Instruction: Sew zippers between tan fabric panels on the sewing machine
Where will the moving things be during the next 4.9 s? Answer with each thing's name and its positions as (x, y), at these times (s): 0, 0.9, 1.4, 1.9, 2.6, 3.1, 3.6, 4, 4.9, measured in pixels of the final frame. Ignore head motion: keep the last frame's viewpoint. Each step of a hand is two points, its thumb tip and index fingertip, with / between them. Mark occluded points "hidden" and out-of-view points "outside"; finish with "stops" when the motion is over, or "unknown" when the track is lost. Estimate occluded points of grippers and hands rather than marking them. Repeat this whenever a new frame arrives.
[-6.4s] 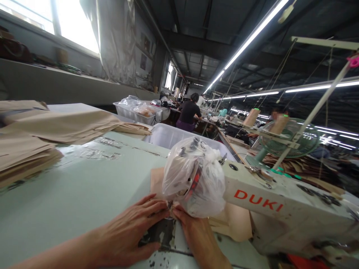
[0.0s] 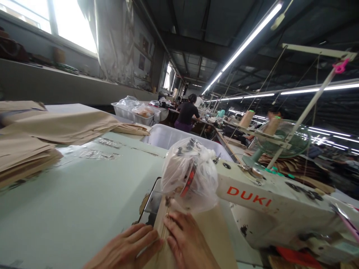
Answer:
tan fabric panel with zipper: (194, 232) (189, 257) (195, 226) (193, 220) (193, 217) (193, 218) (187, 225) (195, 252) (201, 232)

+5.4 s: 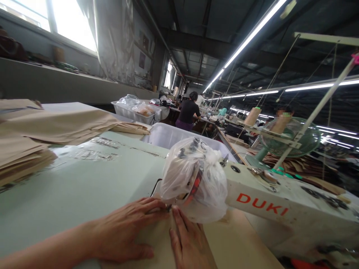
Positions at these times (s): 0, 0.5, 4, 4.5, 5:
tan fabric panel with zipper: (199, 243) (199, 245) (138, 230) (122, 246) outside
left hand: (149, 256)/(172, 215) (148, 256)/(171, 214) (174, 229)/(151, 217) (155, 265)/(118, 246) outside/(165, 257)
right hand: (175, 232)/(173, 206) (173, 233)/(173, 206) (181, 245)/(191, 231) (200, 224)/(200, 231) (219, 230)/(211, 214)

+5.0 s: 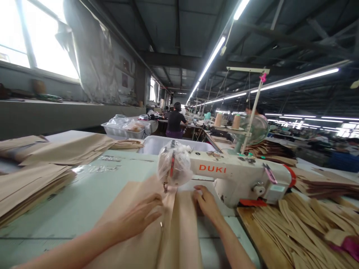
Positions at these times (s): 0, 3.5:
tan fabric panel with zipper: (154, 228) (148, 210)
left hand: (161, 215)/(164, 211) (160, 221)/(166, 199)
right hand: (197, 194)/(193, 189) (178, 213)/(173, 205)

